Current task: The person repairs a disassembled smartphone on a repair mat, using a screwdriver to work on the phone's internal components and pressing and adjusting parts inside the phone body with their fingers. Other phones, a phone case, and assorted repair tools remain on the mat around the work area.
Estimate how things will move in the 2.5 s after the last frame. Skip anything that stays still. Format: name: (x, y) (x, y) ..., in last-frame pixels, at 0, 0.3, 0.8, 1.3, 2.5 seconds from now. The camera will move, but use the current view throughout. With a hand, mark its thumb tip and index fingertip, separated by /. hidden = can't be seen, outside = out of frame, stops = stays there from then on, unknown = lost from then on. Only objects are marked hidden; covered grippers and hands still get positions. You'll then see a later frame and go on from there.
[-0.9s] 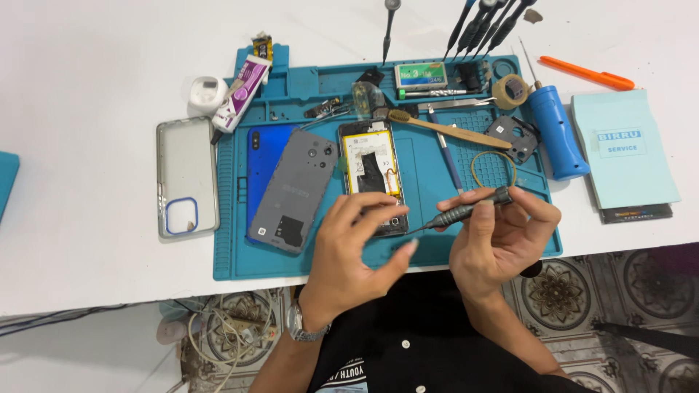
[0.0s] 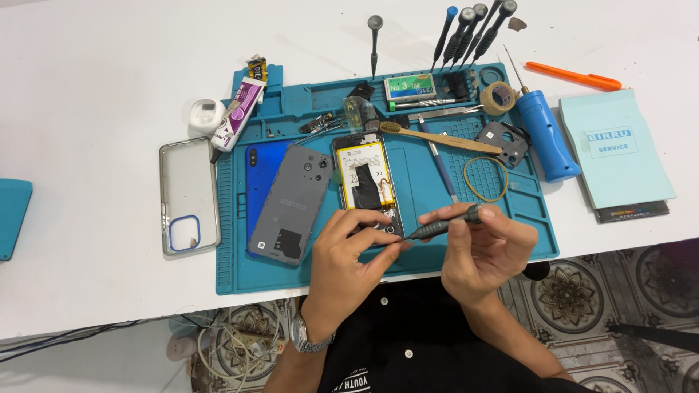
dark gray precision screwdriver: (439, 227) (436, 226) (422, 217) (416, 216) (399, 211)
left hand: (404, 249)/(397, 239) (412, 256)/(390, 217) (415, 256)/(389, 210) stops
right hand: (455, 220)/(485, 210) (446, 225)/(474, 215) (430, 217)/(449, 208) (424, 218)/(440, 206) (399, 224)/(410, 199)

